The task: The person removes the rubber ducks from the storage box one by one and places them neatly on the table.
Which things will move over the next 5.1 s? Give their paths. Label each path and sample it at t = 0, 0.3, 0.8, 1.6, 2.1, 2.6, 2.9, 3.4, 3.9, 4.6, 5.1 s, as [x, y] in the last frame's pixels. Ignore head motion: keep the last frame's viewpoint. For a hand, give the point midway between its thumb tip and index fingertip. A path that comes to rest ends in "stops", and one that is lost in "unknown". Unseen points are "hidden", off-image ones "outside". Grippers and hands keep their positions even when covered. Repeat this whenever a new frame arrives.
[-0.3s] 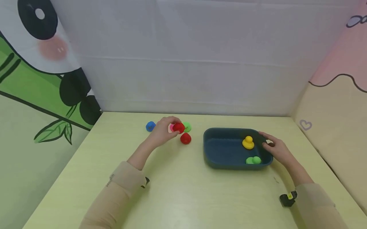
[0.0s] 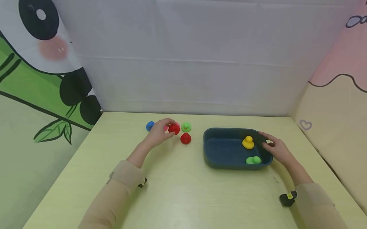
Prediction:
red rubber duck: [174, 129] [173, 132] [174, 137] stops
left hand: [171, 128] [169, 131] [170, 136] [170, 136] [171, 133] [177, 132] [186, 133] [203, 137] [219, 141] [237, 147] [244, 148]

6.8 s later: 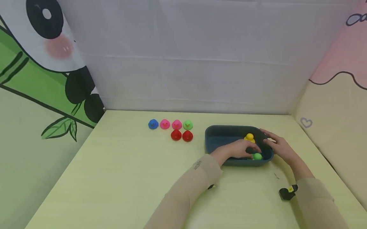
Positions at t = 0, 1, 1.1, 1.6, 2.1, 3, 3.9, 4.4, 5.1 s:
green rubber duck: [256, 156] [253, 156] [252, 155] [246, 155] [244, 154] [240, 152] [228, 145] [222, 140] [205, 134]
left hand: [252, 156] [251, 157] [250, 158] [244, 156] [242, 155] [238, 152] [226, 144] [219, 139] [201, 136]

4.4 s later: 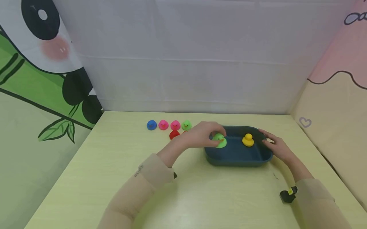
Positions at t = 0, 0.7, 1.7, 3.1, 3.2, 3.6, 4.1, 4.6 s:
green rubber duck: [220, 141] [203, 135] [172, 132] [159, 135] [159, 135] [162, 136] [162, 136] [164, 133]
left hand: [217, 140] [198, 137] [166, 134] [155, 135] [155, 135] [157, 136] [159, 136] [159, 133]

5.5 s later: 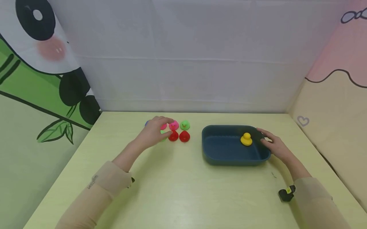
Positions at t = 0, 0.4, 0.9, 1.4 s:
left hand: [168, 127] [176, 126] [193, 117] [207, 115]
right hand: [253, 133] [252, 134] [251, 124] [251, 124]

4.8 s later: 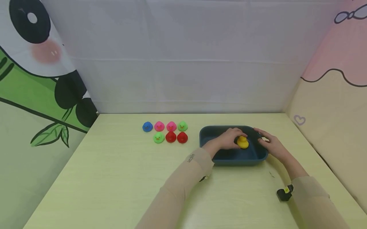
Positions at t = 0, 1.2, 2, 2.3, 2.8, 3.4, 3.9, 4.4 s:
yellow rubber duck: [243, 142] [238, 149] [232, 150] [230, 150] [225, 146] [217, 139] [207, 133] [190, 126]
left hand: [238, 142] [230, 146] [226, 149] [225, 149] [219, 145] [212, 138] [203, 133] [184, 127]

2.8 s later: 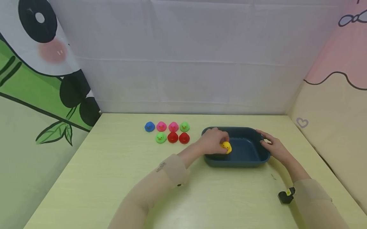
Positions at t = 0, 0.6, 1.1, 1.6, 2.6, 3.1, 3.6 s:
yellow rubber duck: [227, 148] [219, 140] [209, 134] [192, 127] [158, 125] [148, 130] [148, 134]
left hand: [221, 146] [214, 139] [205, 134] [186, 128] [152, 127] [143, 131] [142, 135]

